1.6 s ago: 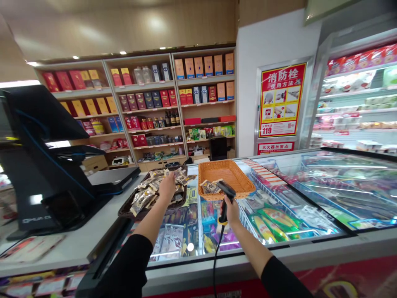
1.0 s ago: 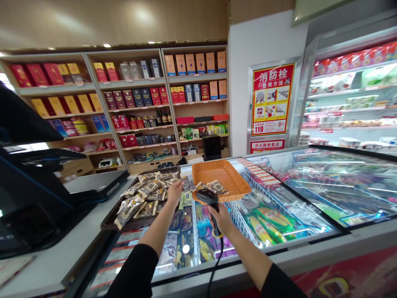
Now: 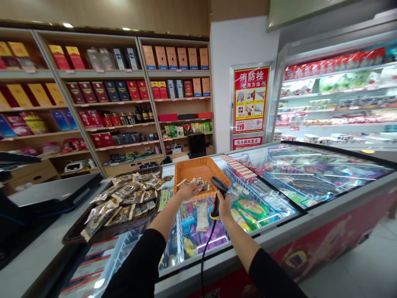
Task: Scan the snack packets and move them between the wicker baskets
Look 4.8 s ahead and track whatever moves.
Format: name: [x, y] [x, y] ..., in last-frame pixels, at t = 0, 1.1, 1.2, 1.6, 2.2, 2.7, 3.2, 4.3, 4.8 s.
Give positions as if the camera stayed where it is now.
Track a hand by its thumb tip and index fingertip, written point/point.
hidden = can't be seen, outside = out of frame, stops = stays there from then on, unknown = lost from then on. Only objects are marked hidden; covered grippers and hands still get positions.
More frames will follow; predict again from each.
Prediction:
black and yellow barcode scanner: [219, 191] [201, 197] [201, 197] [200, 198] [193, 199] [190, 202] [220, 188] [196, 201] [197, 200]
small gold snack packet: hidden [159, 181] [156, 182] [153, 183] [167, 183] [166, 183] [200, 180] hidden hidden
small gold snack packet: hidden hidden hidden hidden hidden hidden hidden [147, 189] [165, 182]
left hand: [201, 189]/[204, 188] [151, 182]/[154, 181] [148, 182]/[151, 181] [155, 185]/[152, 185] [171, 182]/[171, 182] [171, 183]/[172, 182] [194, 184]/[201, 178] [150, 194]/[156, 190] [167, 178]/[169, 184]
right hand: [218, 189]/[216, 192] [200, 198]/[200, 201] [200, 198]/[200, 202] [198, 199]/[199, 205] [191, 202]/[194, 209] [188, 204]/[191, 211] [220, 187]/[216, 191] [195, 201]/[195, 207] [196, 202]/[197, 208]

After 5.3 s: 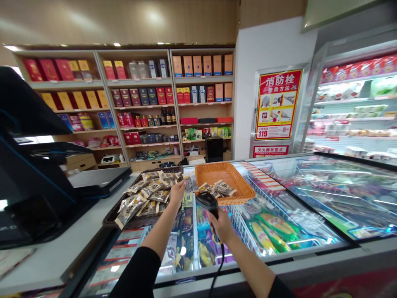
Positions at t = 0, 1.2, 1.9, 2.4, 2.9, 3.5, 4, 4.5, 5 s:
black and yellow barcode scanner: [210, 206] [213, 207] [250, 197] [248, 196] [222, 204] [221, 206] [218, 205] [213, 207] [209, 206]
small gold snack packet: [188, 185] [191, 184] [213, 185] [228, 185] hidden hidden hidden hidden hidden
small gold snack packet: hidden hidden hidden hidden [164, 196] [173, 188] [195, 184] [187, 182] [188, 183]
right hand: [207, 211]/[209, 219] [211, 209]/[212, 218] [249, 192]/[245, 195] [248, 194]/[244, 197] [221, 202]/[220, 208] [221, 205]/[220, 212] [217, 208]/[217, 214] [211, 209]/[211, 214] [207, 211]/[208, 218]

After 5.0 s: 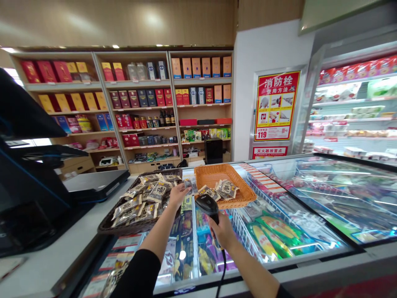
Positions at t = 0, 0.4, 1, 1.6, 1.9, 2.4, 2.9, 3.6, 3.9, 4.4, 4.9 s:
black and yellow barcode scanner: [209, 210] [209, 209] [246, 201] [232, 202] [210, 205] [209, 209] [221, 200] [208, 208] [208, 207] [238, 197] [230, 198]
small gold snack packet: [187, 185] [187, 185] [223, 185] hidden hidden hidden hidden hidden hidden hidden hidden
small gold snack packet: [113, 280] [113, 280] [113, 280] [113, 280] [113, 280] [124, 269] [185, 184] [185, 185] [185, 187] [213, 183] hidden
left hand: [193, 188]/[191, 185] [192, 188]/[191, 185] [219, 187]/[224, 181] [204, 196]/[209, 191] [155, 215]/[159, 211] [129, 274]/[129, 270] [192, 182]/[188, 186] [191, 183]/[184, 186] [191, 183]/[185, 186] [209, 184]/[214, 179] [188, 186]/[192, 181]
right hand: [207, 216]/[208, 223] [208, 214]/[210, 224] [245, 200]/[241, 205] [231, 203]/[228, 206] [209, 207]/[208, 209] [209, 210]/[209, 215] [219, 203]/[217, 204] [206, 213]/[207, 219] [206, 213]/[208, 221] [237, 197]/[233, 197] [228, 200]/[225, 201]

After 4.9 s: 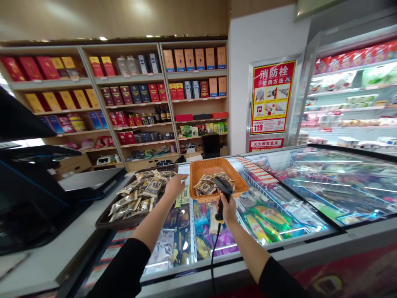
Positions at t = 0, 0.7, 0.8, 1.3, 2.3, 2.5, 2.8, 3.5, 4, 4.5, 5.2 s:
black and yellow barcode scanner: [223, 191] [211, 198] [211, 198] [205, 198] [226, 191] [230, 192] [228, 192] [207, 203] stops
small gold snack packet: hidden [171, 172] [175, 172] [181, 178] [200, 178] [206, 187] [204, 184] hidden hidden hidden hidden
small gold snack packet: hidden hidden hidden hidden hidden hidden hidden [167, 198] [168, 199] [168, 189] [179, 177]
left hand: [183, 182]/[187, 176] [170, 174]/[172, 174] [176, 174]/[176, 175] [186, 181]/[185, 180] [195, 180]/[200, 176] [201, 188]/[209, 185] [197, 185]/[201, 177] [171, 204]/[166, 193] [168, 208]/[166, 196] [169, 192]/[172, 185] [181, 184]/[181, 179]
right hand: [221, 192]/[219, 194] [211, 198]/[210, 202] [211, 198]/[210, 202] [202, 205]/[204, 210] [226, 190]/[223, 193] [229, 189]/[226, 192] [227, 190]/[226, 195] [206, 202]/[206, 208] stops

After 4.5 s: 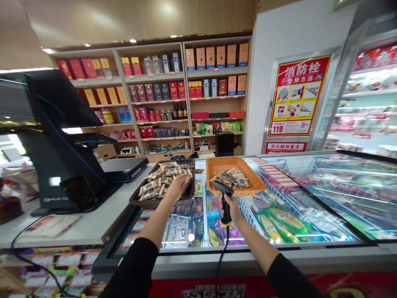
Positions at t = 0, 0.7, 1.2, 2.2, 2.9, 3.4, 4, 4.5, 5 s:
black and yellow barcode scanner: [223, 195] [224, 194] [221, 192] [222, 192] [223, 193] [228, 190] [242, 186] [221, 194] [222, 194]
small gold snack packet: [187, 178] [198, 169] [203, 170] [202, 172] [202, 170] [202, 171] [219, 178] hidden hidden
left hand: [188, 180]/[190, 176] [199, 175]/[199, 170] [207, 174]/[205, 172] [205, 175]/[204, 172] [206, 175]/[204, 172] [205, 175]/[205, 173] [212, 176]/[213, 173] [179, 183]/[177, 186] unknown
right hand: [224, 194]/[223, 199] [223, 193]/[222, 199] [219, 196]/[220, 203] [220, 197]/[223, 207] [220, 197]/[223, 206] [225, 192]/[226, 201] [240, 186]/[238, 191] [221, 193]/[218, 197] [222, 194]/[220, 199]

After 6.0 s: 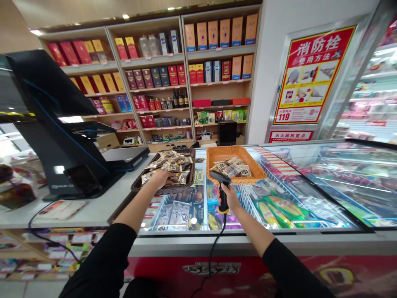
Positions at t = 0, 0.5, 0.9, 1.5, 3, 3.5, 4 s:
black and yellow barcode scanner: [221, 184] [221, 184] [221, 184] [222, 184] [240, 176] [222, 177] [223, 182]
small gold snack packet: [171, 176] [176, 176] [177, 175] [191, 163] [221, 168] hidden hidden
left hand: [173, 183]/[175, 176] [182, 180]/[181, 175] [178, 182]/[182, 173] [190, 164]/[190, 164] [217, 174]/[224, 172] [189, 172]/[185, 173] [189, 172]/[180, 167]
right hand: [220, 183]/[219, 188] [220, 183]/[219, 187] [220, 183]/[219, 187] [221, 183]/[220, 188] [238, 175]/[237, 181] [221, 177]/[221, 183] [223, 181]/[223, 186]

